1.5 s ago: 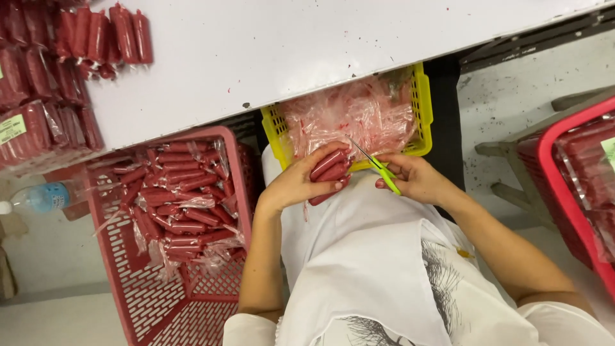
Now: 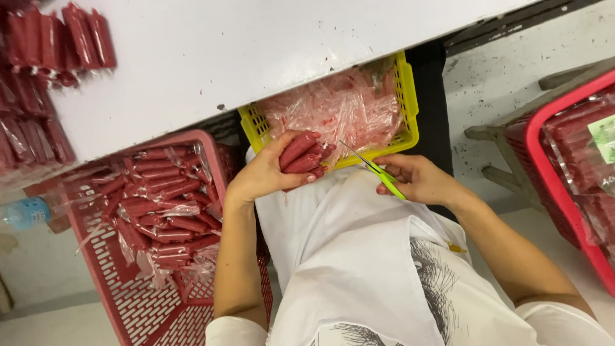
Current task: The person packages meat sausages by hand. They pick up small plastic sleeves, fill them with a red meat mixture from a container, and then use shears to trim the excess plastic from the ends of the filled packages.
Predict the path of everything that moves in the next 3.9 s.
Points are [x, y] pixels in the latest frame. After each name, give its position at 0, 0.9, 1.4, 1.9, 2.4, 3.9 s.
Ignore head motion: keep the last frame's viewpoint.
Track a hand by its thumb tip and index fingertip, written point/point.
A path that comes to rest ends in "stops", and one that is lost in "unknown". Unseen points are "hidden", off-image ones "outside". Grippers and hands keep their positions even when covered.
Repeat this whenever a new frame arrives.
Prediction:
green-handled scissors: [377, 171] [359, 160] [353, 164] [349, 158] [343, 165] [276, 70]
bunch of red wrapped sausages: [303, 157] [277, 121] [278, 118] [270, 120] [277, 124] [134, 45]
left hand: [314, 182]/[313, 138] [260, 121]/[288, 99] [261, 124]/[276, 88] [255, 127]/[268, 92] [263, 130]/[279, 97] [175, 52]/[114, 20]
right hand: [381, 191]/[369, 164] [366, 174]/[353, 148] [355, 179]/[344, 151] [351, 178]/[343, 148] [346, 184]/[334, 163] [282, 95]/[272, 74]

